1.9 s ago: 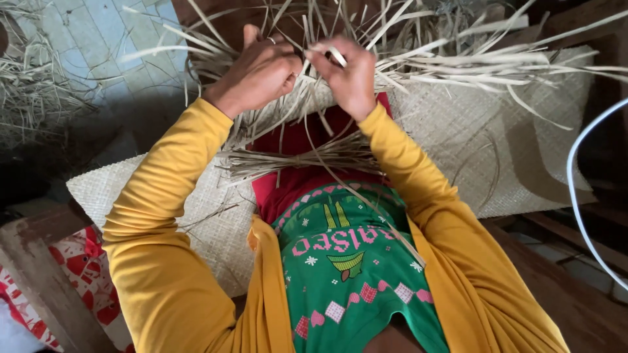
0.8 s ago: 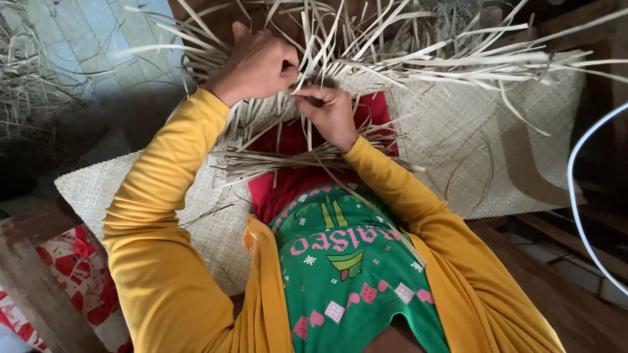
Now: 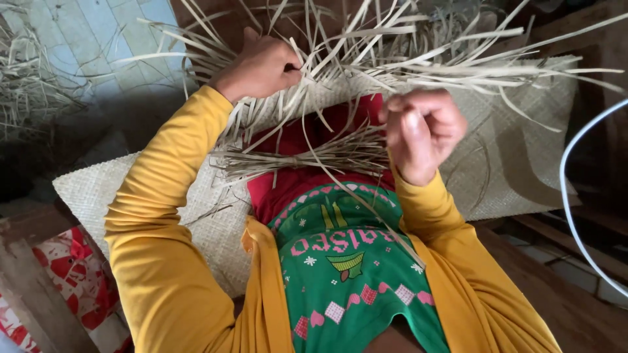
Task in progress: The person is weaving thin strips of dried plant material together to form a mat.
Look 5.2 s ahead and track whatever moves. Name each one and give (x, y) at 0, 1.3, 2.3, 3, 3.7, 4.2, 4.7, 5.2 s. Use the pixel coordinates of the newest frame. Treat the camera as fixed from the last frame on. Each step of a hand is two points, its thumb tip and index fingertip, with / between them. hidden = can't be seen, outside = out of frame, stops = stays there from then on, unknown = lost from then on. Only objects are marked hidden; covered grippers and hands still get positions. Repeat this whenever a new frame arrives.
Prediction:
partly woven straw mat with loose strips: (329, 80) (335, 81) (331, 86) (331, 87) (328, 86) (326, 87) (320, 85) (316, 86)
left hand: (300, 75)/(289, 82) (301, 72)/(287, 85) (286, 70)/(286, 84) (282, 72)/(276, 78) (301, 68)/(298, 77) (284, 77)/(311, 62) (301, 59)/(294, 60) (308, 27)/(301, 36)
right hand: (401, 117)/(394, 102) (305, 102)/(300, 102) (338, 78)/(332, 52) (315, 85)/(316, 73) (315, 78)/(316, 73) (314, 82)/(307, 67) (316, 90)/(309, 79) (356, 32)/(341, 7)

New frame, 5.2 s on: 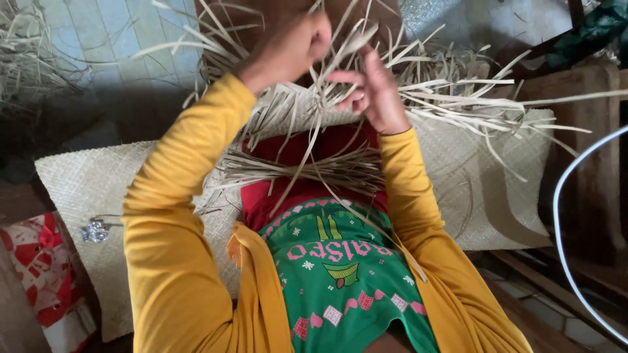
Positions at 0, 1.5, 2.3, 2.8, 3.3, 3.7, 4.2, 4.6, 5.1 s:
partly woven straw mat with loose strips: (329, 100) (332, 106) (337, 107) (338, 108) (338, 107) (341, 103) stops
left hand: (329, 45)/(322, 52) (315, 86)/(309, 86) (300, 91)/(311, 89) (299, 89)/(299, 90) (295, 86)/(295, 97) (306, 86)/(304, 92) (305, 81)/(298, 89) (301, 82)/(291, 92) (310, 87)/(299, 95)
right hand: (374, 57)/(360, 33) (327, 103)/(327, 93) (328, 98)/(321, 87) (325, 105)/(319, 92) (327, 97)/(322, 86) (323, 86)/(323, 86) (321, 88)/(324, 82) (314, 111)/(307, 102) (315, 108)/(314, 115)

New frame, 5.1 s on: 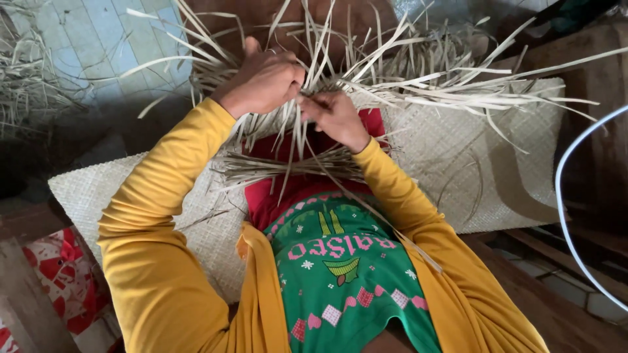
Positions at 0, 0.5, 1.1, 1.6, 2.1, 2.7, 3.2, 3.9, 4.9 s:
right hand: (300, 105)/(301, 112) (324, 77)/(316, 78) (314, 85)/(313, 82) (299, 113)/(296, 105) (316, 111)/(306, 104) (319, 92)/(310, 95) (326, 96)/(314, 90) (315, 95)/(317, 83) (317, 95)/(342, 66)

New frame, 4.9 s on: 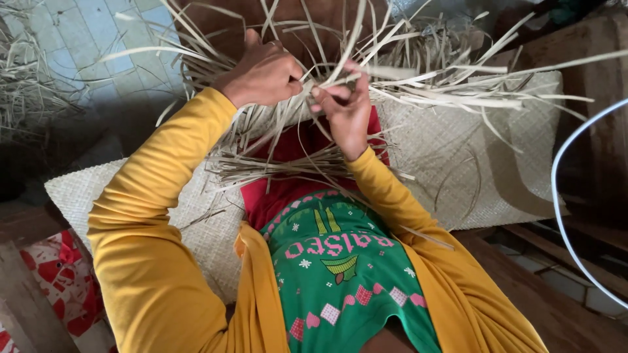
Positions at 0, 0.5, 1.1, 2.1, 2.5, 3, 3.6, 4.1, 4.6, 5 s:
left hand: (295, 84)/(282, 92) (303, 88)/(289, 90) (299, 95)/(286, 90) (297, 85)/(288, 98) (299, 96)/(290, 95) (302, 94)/(297, 89) (303, 87)/(291, 92) (306, 88)/(290, 80) (341, 66)/(341, 53) (339, 55)/(341, 42)
right hand: (316, 92)/(342, 62) (300, 118)/(297, 112) (294, 119)/(289, 114) (302, 118)/(302, 113) (348, 73)/(338, 67) (329, 93)/(321, 86) (305, 118)/(306, 108) (312, 130)/(308, 124) (286, 128)/(269, 115) (287, 129)/(276, 118)

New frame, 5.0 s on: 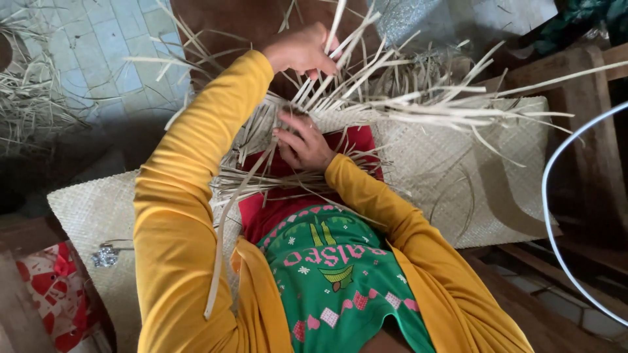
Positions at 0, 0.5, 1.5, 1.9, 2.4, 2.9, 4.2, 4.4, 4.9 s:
left hand: (332, 74)/(334, 63) (319, 99)/(328, 95) (308, 88)/(312, 86) (246, 109)/(254, 107) (286, 95)/(283, 95) (276, 91)/(271, 102) (281, 95)/(275, 103) (285, 97)/(280, 102) (277, 98)/(275, 105)
right hand: (284, 143)/(274, 131) (279, 147)/(266, 140) (280, 147)/(273, 141) (283, 147)/(273, 143) (285, 145)/(274, 140) (287, 146)/(274, 140) (292, 123)/(285, 114) (295, 124)/(289, 110) (297, 120)/(291, 114)

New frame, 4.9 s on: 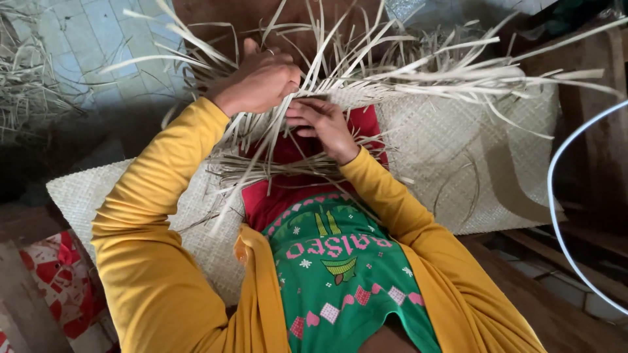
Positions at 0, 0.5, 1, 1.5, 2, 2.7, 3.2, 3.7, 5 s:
left hand: (278, 86)/(276, 93) (271, 83)/(276, 97) (281, 84)/(284, 98) (291, 85)/(286, 96) (293, 88)/(292, 99) (292, 87)/(289, 98) (293, 84)/(292, 96) (298, 88)/(294, 94) (301, 87)/(297, 95)
right hand: (300, 108)/(293, 103) (297, 115)/(296, 103) (298, 119)/(292, 111) (300, 121)/(292, 113) (303, 119)/(296, 116) (322, 92)/(316, 86) (313, 89)/(314, 88) (308, 114)/(308, 106) (315, 112)/(305, 106)

